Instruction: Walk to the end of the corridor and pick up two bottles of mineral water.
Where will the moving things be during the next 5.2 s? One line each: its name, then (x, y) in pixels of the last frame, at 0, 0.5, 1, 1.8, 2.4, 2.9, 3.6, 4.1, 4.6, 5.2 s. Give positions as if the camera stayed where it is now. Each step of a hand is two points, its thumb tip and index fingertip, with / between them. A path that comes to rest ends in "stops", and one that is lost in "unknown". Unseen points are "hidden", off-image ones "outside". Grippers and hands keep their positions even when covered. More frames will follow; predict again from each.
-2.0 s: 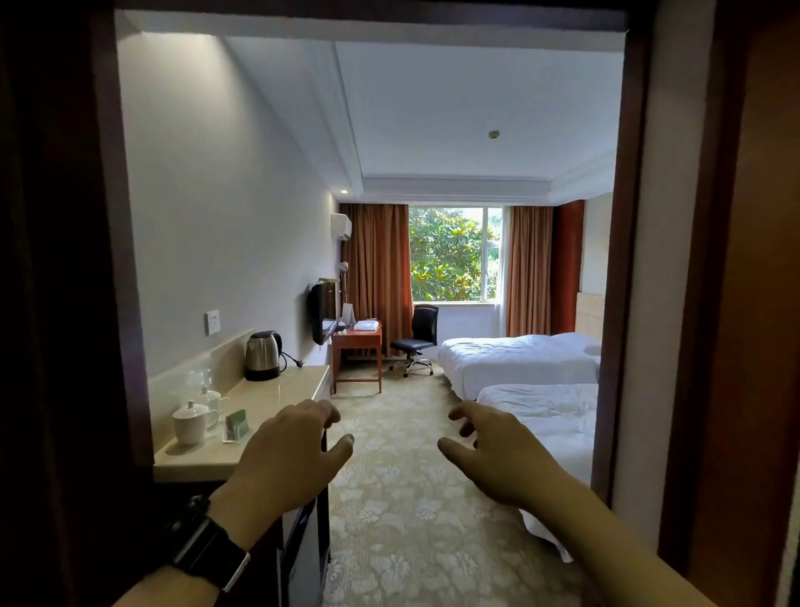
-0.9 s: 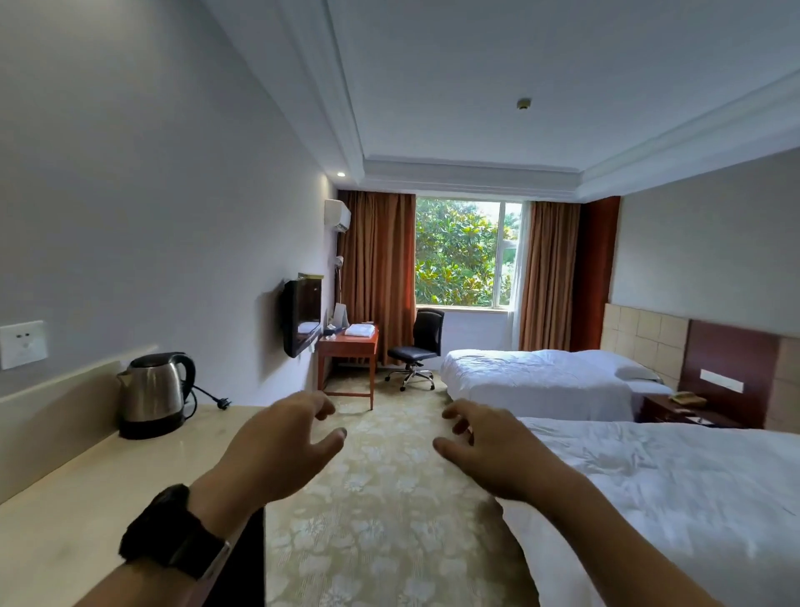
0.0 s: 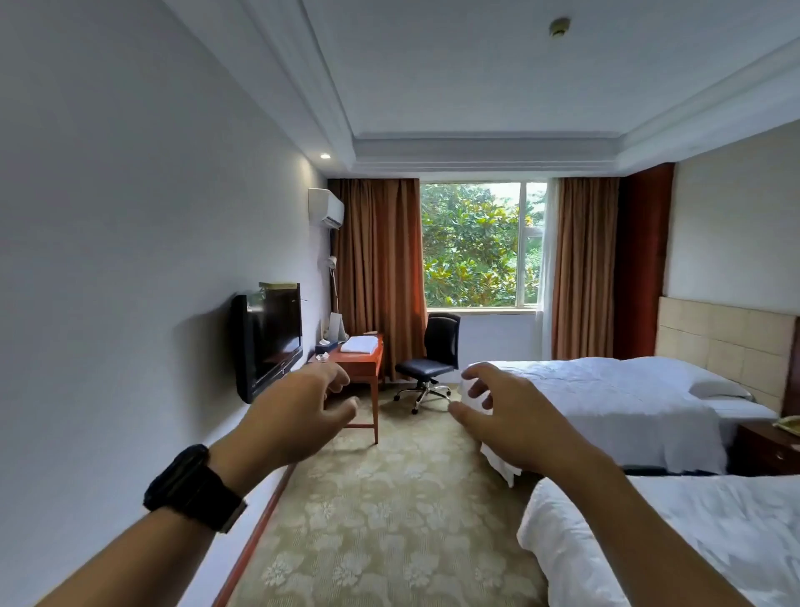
left hand: (362, 401)/(354, 380) (392, 340)/(386, 333) (402, 304)/(399, 300) (407, 294)/(404, 291) (356, 292)/(351, 290) (309, 303)/(300, 300) (388, 319)/(388, 318) (442, 341)/(450, 342) (413, 412)/(425, 418) unknown
right hand: (446, 401)/(457, 371) (427, 336)/(432, 325) (423, 303)/(427, 297) (422, 292)/(423, 287) (368, 291)/(366, 285) (321, 297)/(311, 291) (372, 308)/(361, 303) (413, 328)/(406, 322) (366, 400)/(348, 401) unknown

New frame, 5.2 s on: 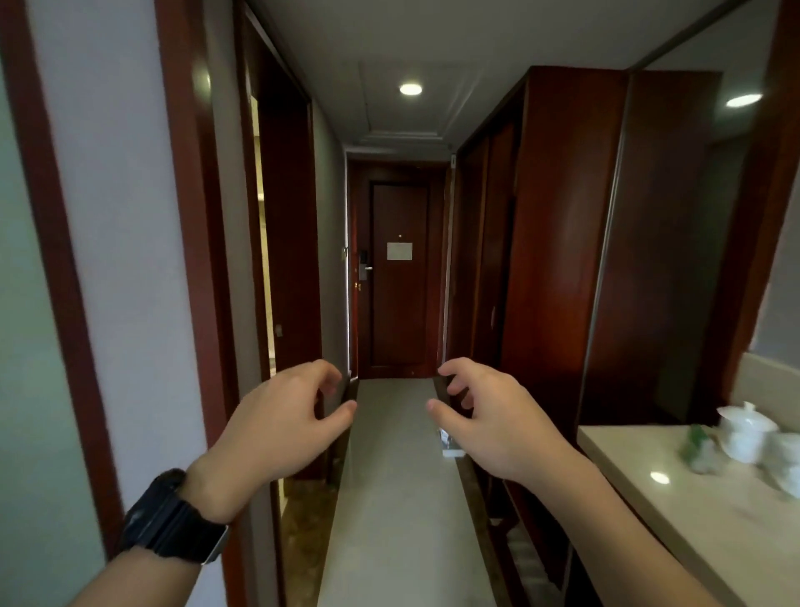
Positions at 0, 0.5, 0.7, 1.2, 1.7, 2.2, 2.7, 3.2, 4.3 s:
clear water bottle with white cap, 美好 label: hidden hidden hidden hidden hidden hidden (438, 332) (444, 420) (446, 352)
clear water bottle with white cap, 无界 label: hidden hidden hidden hidden hidden hidden (439, 333) (449, 427) (455, 356)
left hand: (362, 399)/(352, 370) (386, 298)/(381, 288) (391, 289)/(387, 282) (375, 272)/(372, 266) (392, 261)/(391, 258) (419, 274)/(418, 274) (441, 325)/(442, 324) (446, 420)/(448, 418) (449, 345)/(453, 352)
right hand: (425, 396)/(432, 357) (413, 298)/(418, 286) (413, 288)/(417, 279) (393, 269)/(395, 262) (405, 261)/(410, 257) (429, 272)/(434, 271) (447, 325)/(452, 325) (447, 422)/(453, 423) (461, 350)/(458, 354)

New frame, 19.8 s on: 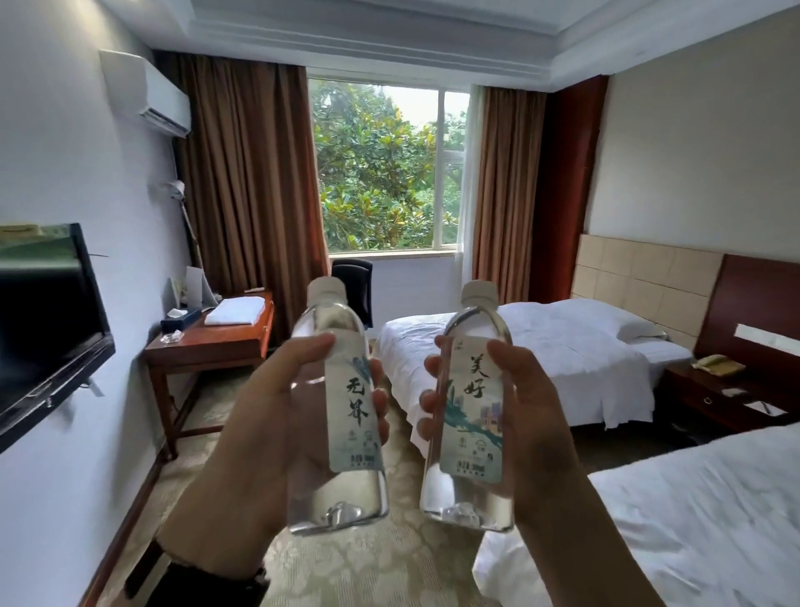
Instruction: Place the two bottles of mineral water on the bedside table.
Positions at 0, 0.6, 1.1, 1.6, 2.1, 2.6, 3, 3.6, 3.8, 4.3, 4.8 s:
clear water bottle with white cap, 无界 label: (335, 411) (384, 265) (447, 241) (515, 234) (571, 231) (657, 238) (711, 242) (754, 283) (754, 319) (748, 368) (749, 371)
clear water bottle with white cap, 美好 label: (471, 409) (435, 267) (470, 242) (537, 237) (586, 235) (674, 245) (734, 248) (771, 288) (768, 321) (764, 377) (770, 381)
left hand: (346, 347)/(385, 356) (387, 243)/(402, 252) (451, 224)/(464, 233) (520, 222)/(529, 229) (577, 221)/(584, 227) (664, 231)/(670, 236) (718, 237)/(724, 241) (761, 283)/(765, 281) (762, 320)/(765, 317) (752, 370)/(754, 364) (749, 379)/(749, 372)
right hand: (494, 363)/(432, 359) (438, 248)/(425, 254) (474, 229)/(470, 235) (537, 225)/(539, 230) (591, 226)/(588, 228) (678, 237)/(676, 239) (738, 241)/(733, 243) (767, 284)/(774, 284) (764, 318)/(771, 315) (760, 376)/(766, 370) (760, 383)/(775, 377)

